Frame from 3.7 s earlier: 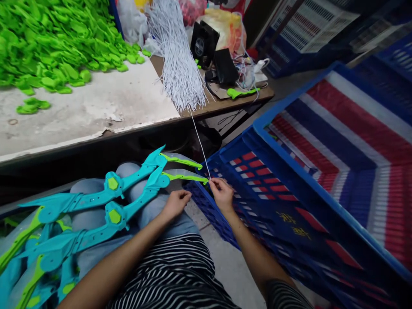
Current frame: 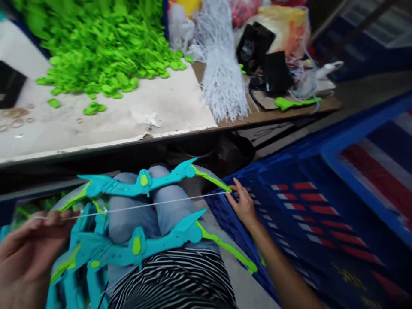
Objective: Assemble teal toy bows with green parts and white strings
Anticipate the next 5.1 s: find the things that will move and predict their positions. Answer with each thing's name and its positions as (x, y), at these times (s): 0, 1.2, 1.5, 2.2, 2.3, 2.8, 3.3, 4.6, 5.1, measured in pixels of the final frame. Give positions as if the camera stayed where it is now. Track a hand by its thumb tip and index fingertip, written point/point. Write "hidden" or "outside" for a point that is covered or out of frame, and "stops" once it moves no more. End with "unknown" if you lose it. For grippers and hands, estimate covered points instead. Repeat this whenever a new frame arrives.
teal and green toy bow: (144, 181) (155, 184) (155, 184) (132, 190) (127, 195) (89, 215) (92, 221) (88, 231) (101, 228)
white string: (138, 207) (12, 261) (14, 259) (8, 268) (8, 273) outside outside outside outside
right hand: (228, 192)/(232, 178) (121, 196)/(118, 187) (121, 196)/(119, 187) (125, 198)/(120, 190) (114, 198)/(109, 189) outside outside outside (5, 256)/outside

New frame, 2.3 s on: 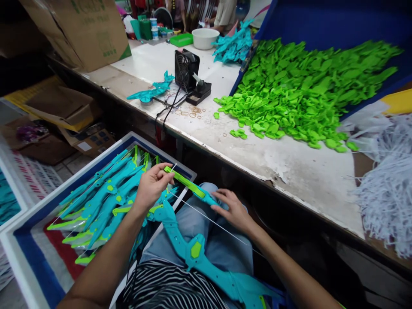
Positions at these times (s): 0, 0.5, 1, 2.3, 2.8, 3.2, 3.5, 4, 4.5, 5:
teal and green toy bow: (230, 215) (213, 209) (231, 224) (226, 227) (225, 230) (226, 230) (225, 230) (217, 230) stops
white string: hidden hidden hidden hidden hidden hidden hidden (144, 249) (149, 274) (147, 276)
white string: (216, 223) (205, 231) (216, 249) (233, 261) (240, 291) (222, 283) (216, 283) (149, 225) stops
left hand: (176, 171)/(173, 166) (171, 177)/(169, 172) (161, 171)/(166, 174) (165, 179)/(164, 179) (163, 186)/(164, 188) (161, 190)/(163, 192) (158, 195)/(159, 194) (147, 251)/(146, 261) (119, 226)/(118, 232) (119, 213)/(122, 215)
right hand: (211, 202)/(207, 191) (167, 170)/(169, 176) (168, 168)/(168, 173) (167, 176)/(163, 179) (167, 188)/(162, 188) (165, 193)/(162, 195) (171, 185)/(168, 188) (138, 217)/(135, 202) (146, 226)/(141, 209) (145, 230)/(142, 211)

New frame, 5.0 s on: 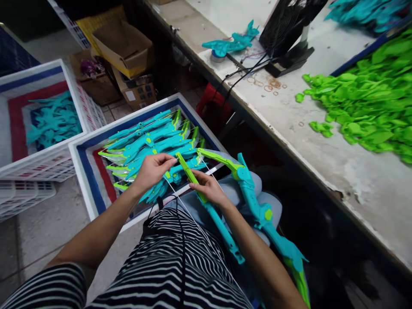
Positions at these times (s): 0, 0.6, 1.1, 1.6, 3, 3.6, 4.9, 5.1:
teal and green toy bow: (218, 221) (218, 222) (218, 223) (218, 223) (224, 226) (227, 225) stops
white string: (193, 219) (200, 228) (203, 231) (205, 233) (224, 135) (220, 229) (226, 238) (218, 234)
left hand: (178, 161)/(176, 164) (178, 159)/(178, 164) (178, 157)/(177, 163) (181, 158)/(178, 161) (192, 157)/(198, 160) (195, 142)/(189, 146) (200, 158)/(198, 156) (201, 157)/(197, 159)
right hand: (188, 185)/(186, 169) (189, 184)/(186, 168) (189, 184)/(187, 168) (190, 184)/(187, 168) (251, 119)/(248, 122) (196, 152)/(193, 154) (201, 154)/(197, 156) (204, 154)/(202, 160)

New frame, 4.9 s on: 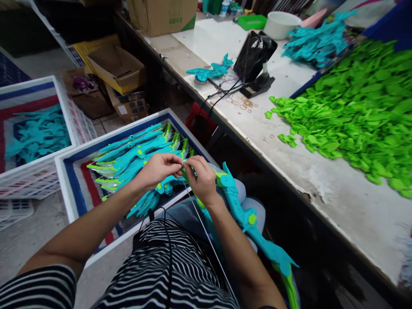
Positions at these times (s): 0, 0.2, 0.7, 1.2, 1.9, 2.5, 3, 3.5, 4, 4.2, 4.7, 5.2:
teal and green toy bow: (251, 219) (251, 219) (251, 219) (251, 219) (245, 221) (252, 224) (246, 207) (141, 161) (161, 178) (156, 179) (208, 220) (204, 191)
teal and green toy bow: (216, 233) (214, 234) (213, 238) (215, 239) (224, 256) (226, 224) (238, 212) (130, 165) (150, 181) (144, 185) (204, 225) (209, 229)
white string: (209, 240) (204, 238) (199, 236) (199, 237) (189, 246) (247, 217) (245, 186) (126, 144) (144, 167) (134, 171) (229, 207) (251, 233)
white string: hidden hidden hidden hidden (216, 221) (254, 192) (258, 188) (150, 144) (161, 166) (155, 167) (243, 208) hidden
left hand: (185, 168)/(183, 166) (187, 167)/(184, 169) (185, 172)/(182, 177) (185, 173)/(186, 176) (205, 235)/(213, 236) (220, 212)/(231, 198) (237, 197)/(237, 197) (132, 168)/(131, 162) (150, 182)/(147, 178) (144, 184)/(142, 180) (192, 213)/(199, 209) (195, 188)/(197, 189)
right hand: (186, 164)/(183, 166) (190, 164)/(188, 169) (187, 170)/(184, 174) (189, 170)/(185, 175) (236, 220)/(242, 208) (249, 214)/(244, 211) (274, 210)/(272, 208) (279, 206)/(280, 199) (248, 199)/(247, 194) (239, 197)/(238, 193) (235, 247)/(227, 225) (260, 227)/(268, 213)

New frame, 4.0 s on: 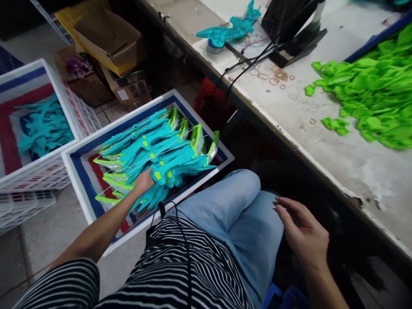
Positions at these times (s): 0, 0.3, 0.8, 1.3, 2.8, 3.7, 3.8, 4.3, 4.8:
teal and green toy bow: (169, 174) (163, 176) (225, 224) (224, 195) (293, 183) (281, 154) (271, 162) outside hidden
teal and green toy bow: (158, 176) (152, 180) (219, 225) (223, 229) stops
white string: (149, 163) (139, 168) (249, 210) (284, 254) stops
white string: (169, 159) (162, 161) (266, 213) hidden (343, 185) (205, 149) (200, 155) (237, 170) (286, 230)
left hand: (157, 178)/(154, 173) (151, 181)/(149, 176) (205, 216)/(213, 211) (209, 193)/(211, 193) (207, 154)/(199, 127) (166, 25)/outside (170, 61)/(145, 30) (231, 47)/outside (259, 69)/(218, 4)
right hand: (277, 206)/(275, 199) (264, 202)/(262, 196) (257, 256)/(247, 232) (301, 254)/(312, 232) outside (339, 246)/(352, 224) (340, 245)/(348, 223) unknown

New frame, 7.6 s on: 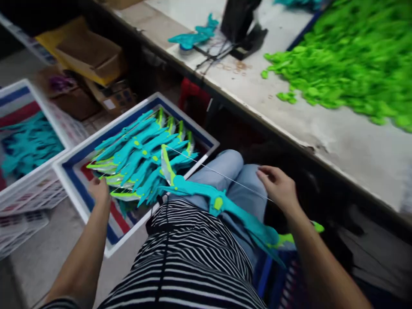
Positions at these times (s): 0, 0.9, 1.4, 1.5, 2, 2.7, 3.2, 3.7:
teal and green toy bow: (218, 203) (236, 185) (262, 172) (283, 165) (297, 144) (288, 141) (268, 157) (280, 183)
white string: (235, 181) (263, 189) (312, 179) (361, 174) (339, 168) (303, 159) (276, 166) (268, 175)
left hand: (108, 169)/(108, 169) (200, 170)/(203, 157) (218, 148)/(221, 139) (227, 139)/(231, 129) (234, 114)/(232, 102) (236, 100)/(232, 91) (246, 111)/(245, 96) (281, 155)/(279, 144)
right hand: (257, 170)/(258, 170) (290, 221)/(296, 211) (345, 221)/(346, 211) (404, 228)/(405, 214) outside outside (339, 215)/(342, 202) (258, 159)/(269, 137)

